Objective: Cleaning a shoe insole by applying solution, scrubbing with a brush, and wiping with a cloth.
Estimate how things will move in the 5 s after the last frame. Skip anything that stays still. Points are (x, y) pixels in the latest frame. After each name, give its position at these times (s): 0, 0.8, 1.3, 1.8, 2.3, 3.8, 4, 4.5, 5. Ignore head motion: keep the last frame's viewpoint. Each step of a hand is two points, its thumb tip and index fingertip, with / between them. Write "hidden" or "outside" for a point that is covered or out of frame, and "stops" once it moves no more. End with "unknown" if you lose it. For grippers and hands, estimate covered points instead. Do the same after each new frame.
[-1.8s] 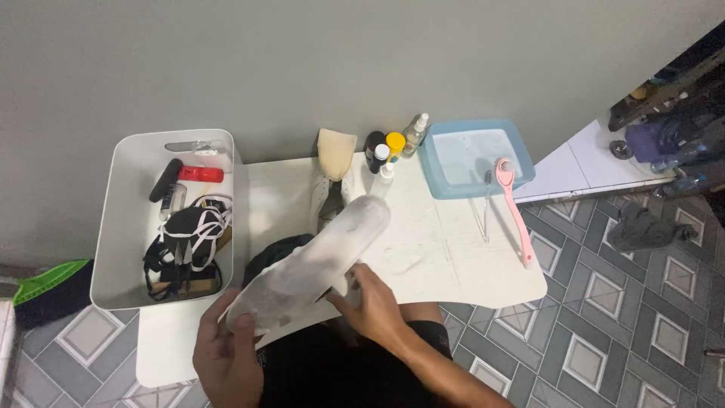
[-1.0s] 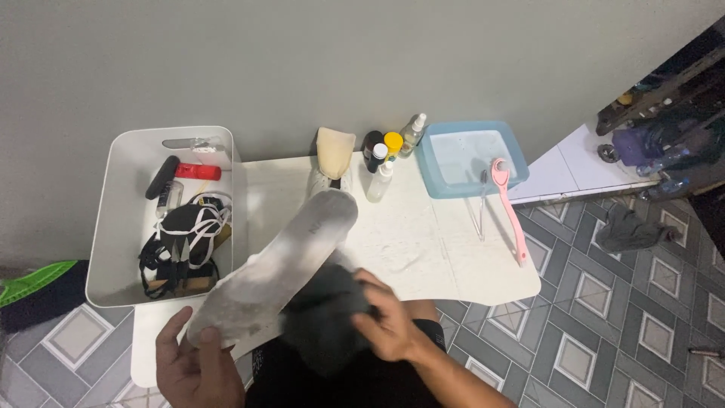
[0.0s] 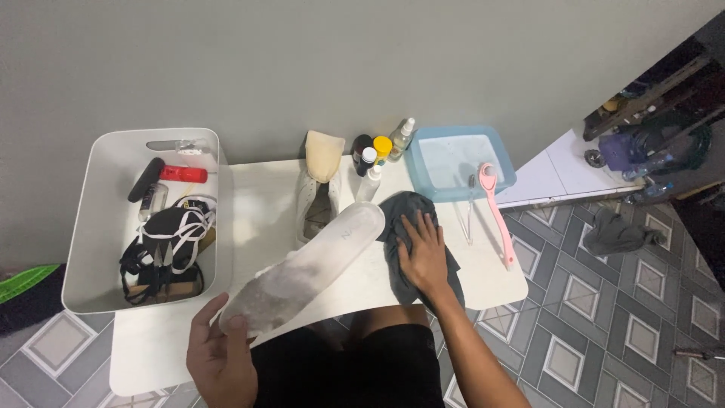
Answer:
white shoe insole: (306, 272) (369, 262) (411, 232) (375, 267) (412, 236) (400, 248) (407, 232) (383, 263) (383, 277)
dark gray cloth: (415, 244) (420, 356) (394, 285) (398, 248) (380, 255) (353, 301) (381, 265) (351, 303) (318, 330)
left hand: (236, 317)/(227, 297) (324, 288)/(326, 274) (364, 297)/(365, 286) (363, 300)/(363, 291) (363, 300)/(362, 291) (395, 312)/(379, 292) (405, 297)/(394, 270) (335, 320)/(339, 316) (285, 303)/(306, 320)
right hand: (399, 241)/(402, 217) (440, 308)/(429, 303) (424, 289)/(423, 272) (405, 259)/(403, 237) (386, 288)/(375, 269) (434, 264)/(420, 250) (419, 245)/(419, 227) (414, 244)/(413, 232) (365, 320)/(354, 273)

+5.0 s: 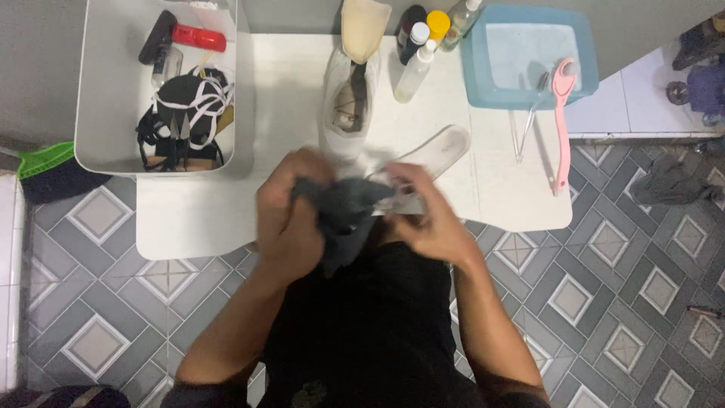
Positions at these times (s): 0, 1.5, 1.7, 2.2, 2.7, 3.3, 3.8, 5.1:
dark gray cloth: (342, 215) (577, 208) (556, 210) (488, 185) (494, 176) (457, 197) (367, 230) (283, 190)
frosted white spray bottle: (415, 73) (415, 73) (415, 73) (415, 73) (415, 73) (415, 73) (415, 73) (464, 156)
left hand: (309, 173)/(331, 196) (458, 223)/(508, 188) (402, 190)/(405, 168) (413, 197)/(407, 157) (412, 195)/(407, 159) (404, 199)/(406, 157) (352, 211)/(345, 193) (356, 213)/(355, 181)
right hand: (391, 218)/(386, 166) (607, 207)/(657, 187) (593, 207)/(596, 198) (437, 174)/(450, 163) (464, 148)/(467, 144) (412, 193)/(409, 193) (424, 253)/(411, 202) (486, 150)/(515, 94)

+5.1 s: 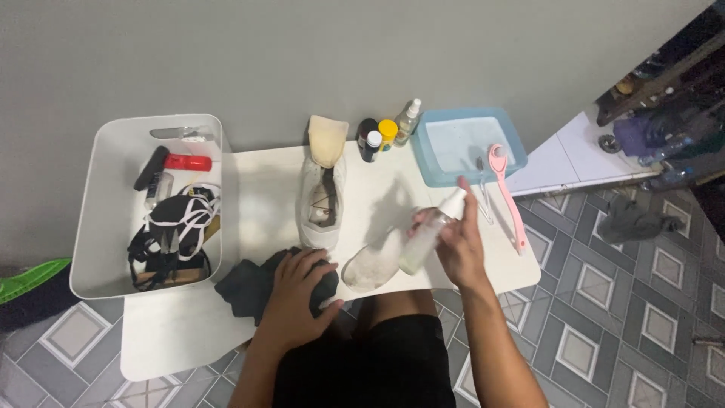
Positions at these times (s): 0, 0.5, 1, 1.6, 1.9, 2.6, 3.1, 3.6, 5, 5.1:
frosted white spray bottle: (428, 235) (452, 247) (445, 237) (441, 238) (420, 250) (385, 281) (403, 275) (453, 230) (413, 175) (400, 164)
left hand: (341, 301)/(336, 270) (354, 287)/(351, 263) stops
right hand: (443, 230)/(458, 181) (441, 257)/(446, 227) (439, 241)/(440, 219) (435, 247)/(436, 222) (417, 260)/(413, 232) (383, 294)/(374, 268) (400, 288)/(393, 262) (449, 239)/(450, 213) (397, 172)/(407, 152) (387, 162)/(398, 144)

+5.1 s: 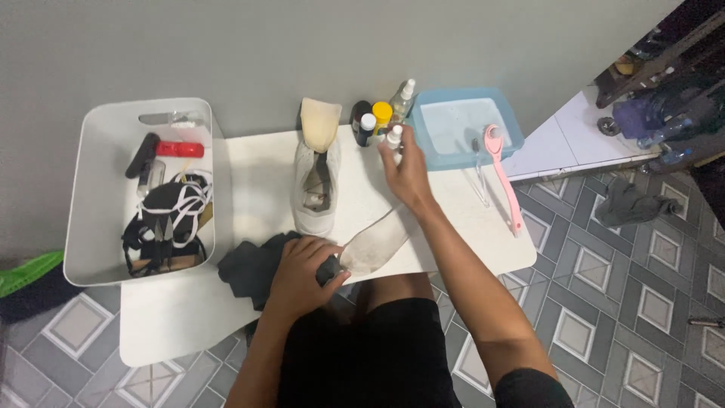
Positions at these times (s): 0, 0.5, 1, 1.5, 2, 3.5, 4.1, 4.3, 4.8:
pink long-handled brush: (504, 179) (504, 179) (516, 143) (496, 125) (510, 155) (425, 254) (431, 248) (468, 234) (436, 268)
left hand: (346, 274)/(343, 249) (371, 280)/(364, 245) (365, 275)/(361, 246) (364, 274)/(359, 248) (364, 273)/(360, 247) (360, 272)/(359, 260) stops
right hand: (379, 144)/(390, 126) (446, 165)/(469, 136) (525, 149)/(509, 132) (487, 117)/(500, 136) (512, 158)/(507, 160) (414, 258)/(394, 247) (413, 250)/(399, 241) (453, 225)/(439, 213) (413, 268)/(404, 256)

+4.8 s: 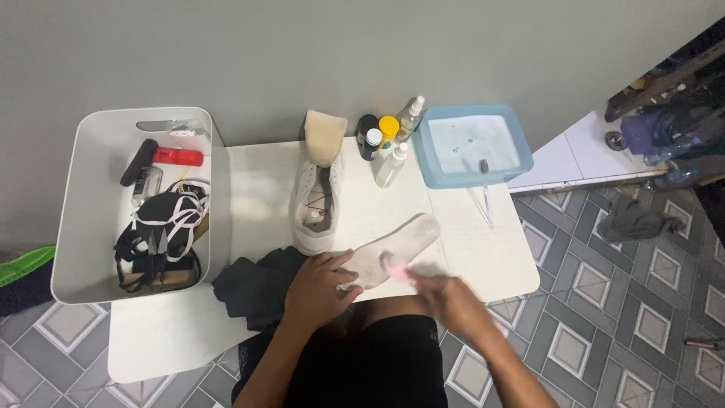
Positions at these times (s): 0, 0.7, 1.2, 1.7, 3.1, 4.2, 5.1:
pink long-handled brush: (436, 292) (467, 262) (437, 274) (466, 250) (428, 279) (466, 259) (472, 264)
right hand: (413, 292)/(405, 278) (451, 253)/(434, 243) (412, 264)/(398, 258) (449, 237)/(439, 231) (396, 269)/(387, 267) (449, 247)/(441, 243) (449, 251)/(438, 235)

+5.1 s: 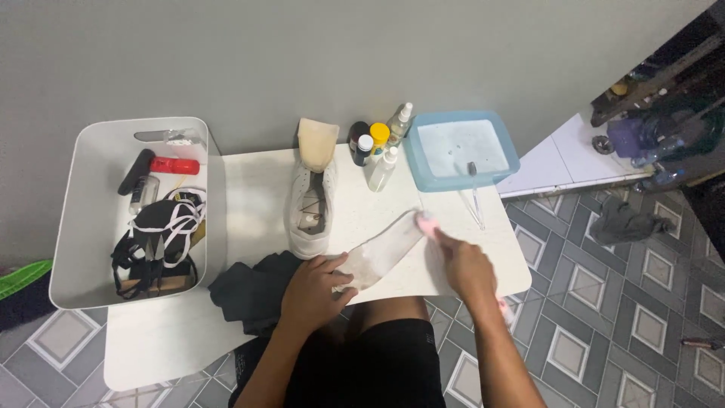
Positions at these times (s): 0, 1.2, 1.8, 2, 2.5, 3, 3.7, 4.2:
pink long-handled brush: (463, 263) (450, 257) (451, 256) (427, 281) (456, 261) (437, 273) (450, 257) (420, 273)
right hand: (441, 250)/(429, 236) (432, 242)/(420, 237) (437, 245)/(421, 235) (400, 277)/(386, 275) (438, 247)/(427, 234) (417, 267)/(405, 265) (429, 246)/(421, 241) (393, 267)/(380, 264)

